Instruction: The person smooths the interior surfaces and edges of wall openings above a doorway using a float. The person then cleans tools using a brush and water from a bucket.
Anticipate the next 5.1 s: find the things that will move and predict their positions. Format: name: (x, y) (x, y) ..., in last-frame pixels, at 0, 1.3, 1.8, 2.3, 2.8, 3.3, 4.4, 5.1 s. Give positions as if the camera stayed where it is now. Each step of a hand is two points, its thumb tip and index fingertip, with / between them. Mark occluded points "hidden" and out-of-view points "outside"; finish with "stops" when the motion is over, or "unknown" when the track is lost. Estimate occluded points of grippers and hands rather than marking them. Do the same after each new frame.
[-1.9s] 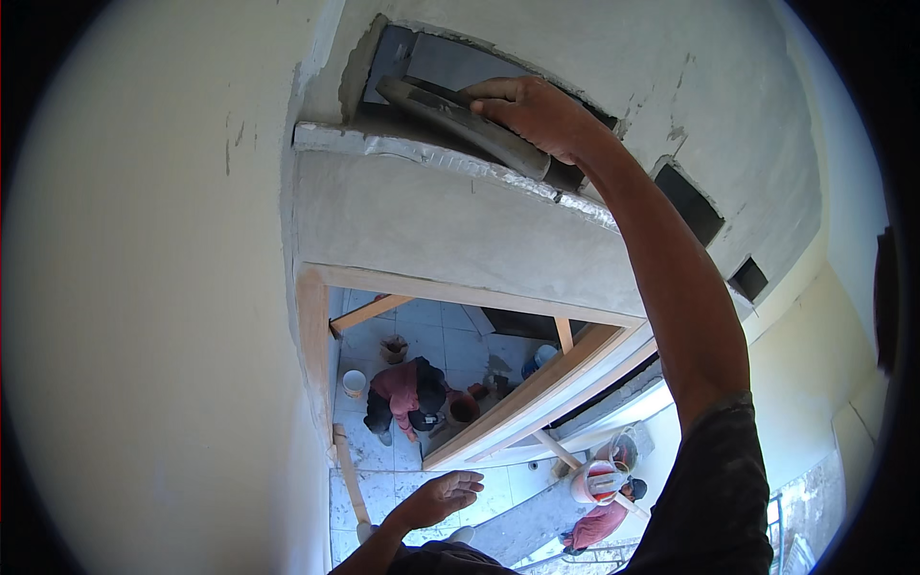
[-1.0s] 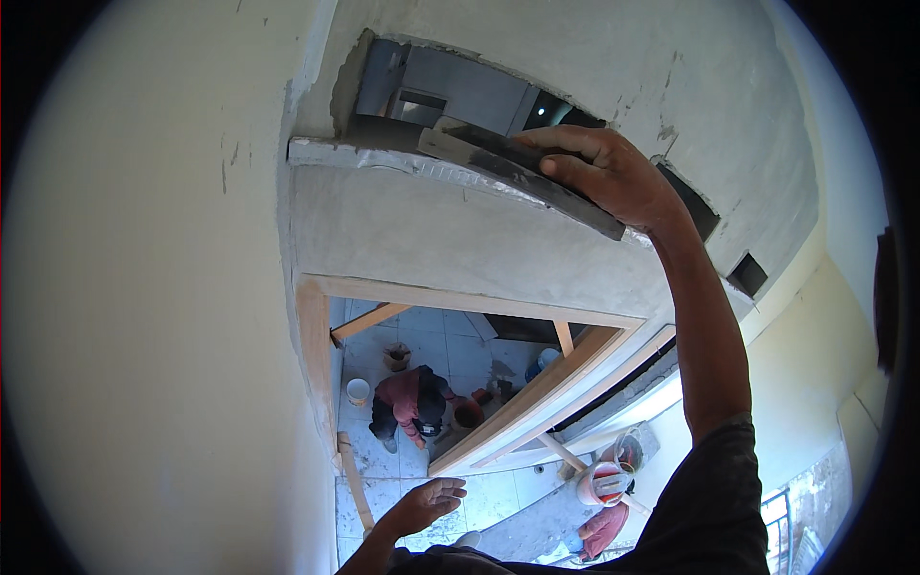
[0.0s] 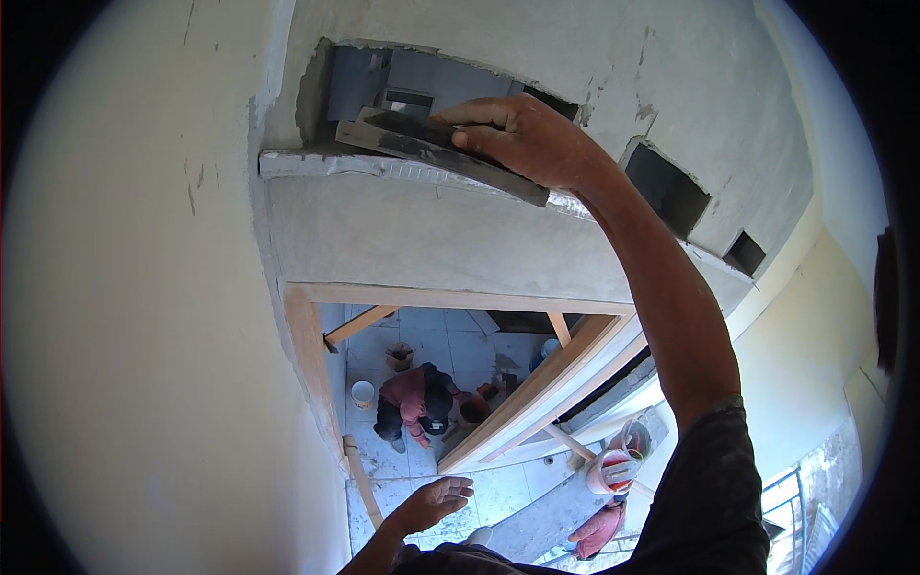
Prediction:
narrow gray plastering float: (440, 154) (594, 488) (597, 491) (603, 497) (601, 506) (631, 493) (659, 464) (658, 454)
left hand: (466, 501)/(469, 484) (643, 348)/(659, 326) (676, 257)/(650, 205) (654, 243)/(632, 207) (629, 411)/(632, 402) (659, 354)/(658, 344) (647, 320)/(643, 303) (638, 301)/(626, 288)
right hand: (458, 137)/(447, 126) (603, 492)/(592, 487) (602, 493)/(593, 489) (599, 505)/(589, 500) (601, 515)/(591, 513) (631, 502)/(625, 497) (658, 474)/(653, 474) (653, 468)/(646, 467)

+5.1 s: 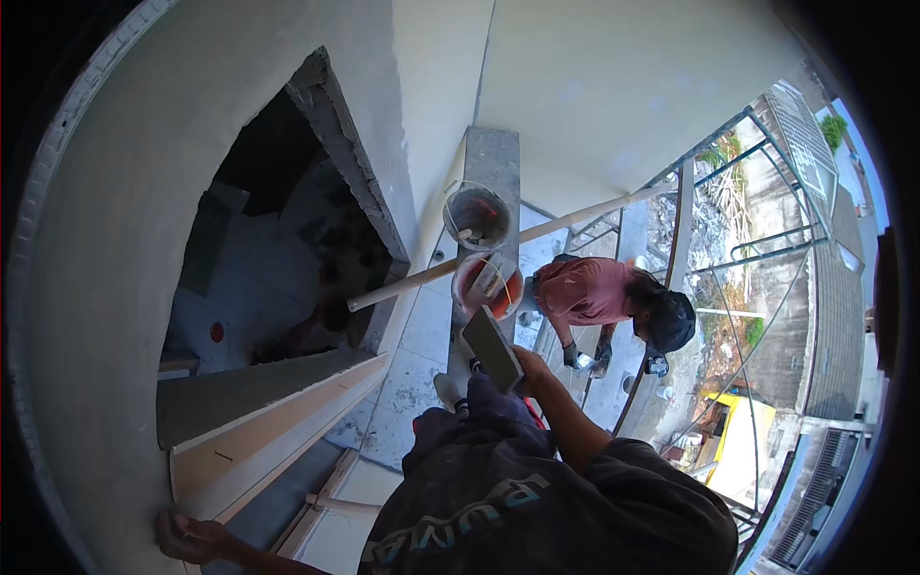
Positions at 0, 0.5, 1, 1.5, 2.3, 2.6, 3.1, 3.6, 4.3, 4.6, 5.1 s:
narrow gray plastering float: (492, 349) (489, 314) (474, 304) stops
steel trowel with wooden handle: (490, 280) (490, 280) (490, 280) (490, 280) (510, 275) (522, 263) (513, 276) (494, 268) (457, 292) (435, 344) (440, 335)
left hand: (176, 516)/(160, 513) (393, 415)/(377, 400) (409, 428)/(399, 429) (416, 417)/(410, 422) (436, 403)/(429, 410) (440, 402)/(437, 406) (413, 435)/(407, 433) (400, 418)/(393, 412) (451, 394)/(449, 390) (442, 351)/(441, 352) (441, 362)/(441, 348)
right hand: (509, 348)/(497, 349) (495, 314)/(495, 314) (480, 315)/(483, 320) (522, 304)/(525, 306) (500, 288)/(502, 289) (513, 271)/(513, 270) (527, 283)/(533, 284) (508, 280)/(504, 281) (473, 299)/(470, 306) (451, 341)/(445, 350) (511, 274)/(518, 267)

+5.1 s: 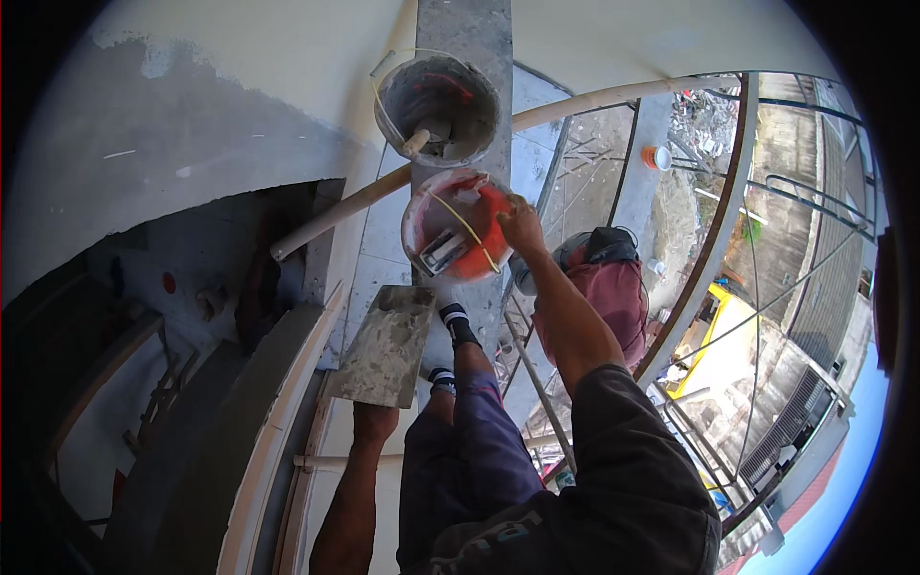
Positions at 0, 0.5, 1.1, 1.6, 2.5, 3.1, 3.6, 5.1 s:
steel trowel with wooden handle: (385, 345) (419, 306) (429, 256) (403, 285) (405, 261) (401, 259) (394, 252) (429, 240)
wooden-handled paintbrush: (496, 194) (472, 232) (470, 320) (446, 248) (467, 268) (429, 247) (448, 244) (478, 248)
left hand: (392, 391)/(389, 368) (424, 354)/(422, 329) (430, 290)/(427, 271) (401, 313)/(396, 290) (400, 256)/(417, 260) (406, 254)/(430, 267) (387, 248)/(415, 260) (435, 242)/(447, 245)
right hand: (497, 213)/(507, 196) (485, 223)/(494, 219) (503, 354)/(501, 339) (463, 273)/(467, 268) (486, 306)/(489, 292) (453, 289)/(454, 269) (463, 277)/(464, 261) (499, 277)/(498, 261)

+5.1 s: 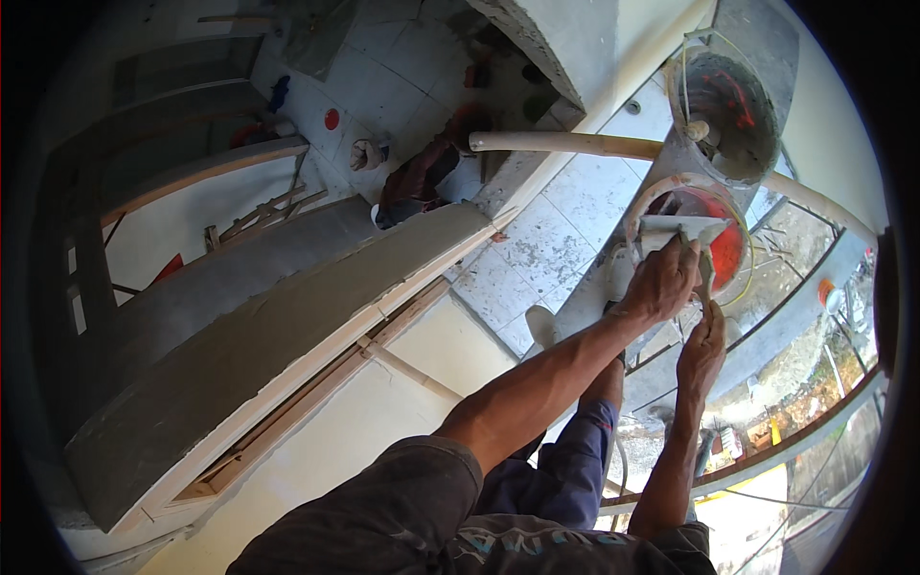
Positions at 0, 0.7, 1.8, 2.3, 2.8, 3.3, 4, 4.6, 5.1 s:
steel trowel with wooden handle: (680, 236) (625, 256) (606, 287) (615, 292) (659, 314) (674, 390) (638, 291) (620, 257) (659, 246)
wooden-handled paintbrush: (706, 276) (659, 319) (689, 340) (695, 335) (711, 382) (719, 297) (644, 324) (691, 239) (669, 318)
left hand: (691, 244)/(692, 254) (637, 195)/(637, 222) (641, 336)/(626, 311) (643, 338)/(634, 322) (650, 365)/(654, 355) (635, 428)/(638, 426) (591, 321)/(607, 294) (594, 293)/(604, 262) (632, 280)/(645, 250)
right hand: (708, 319)/(713, 302) (660, 379)/(670, 362) (696, 391)/(706, 368) (700, 380)/(706, 357) (716, 432)/(726, 413) (728, 330)/(731, 315) (663, 398)/(665, 376) (696, 248)/(688, 252) (680, 383)/(681, 365)

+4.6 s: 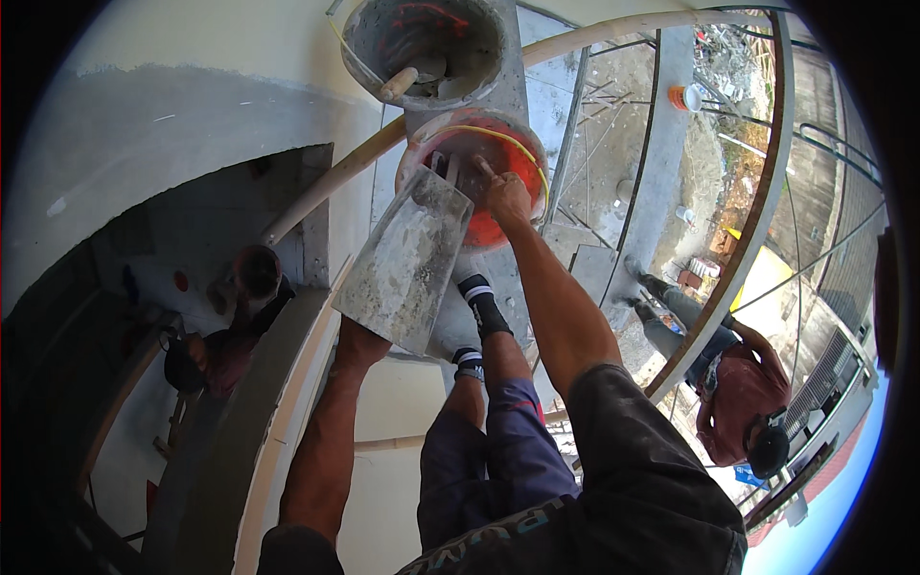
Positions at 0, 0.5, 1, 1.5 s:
steel trowel with wooden handle: (405, 260) (436, 217) (445, 251) (462, 253)
wooden-handled paintbrush: (486, 172) (475, 286) (464, 262) (452, 296)
left hand: (406, 310)/(393, 277) (436, 267)/(424, 233) (438, 284)/(435, 257) (452, 290)/(454, 273)
right hand: (495, 176)/(494, 185) (532, 336)/(527, 314) (509, 309)/(506, 289) (496, 355)/(496, 333)

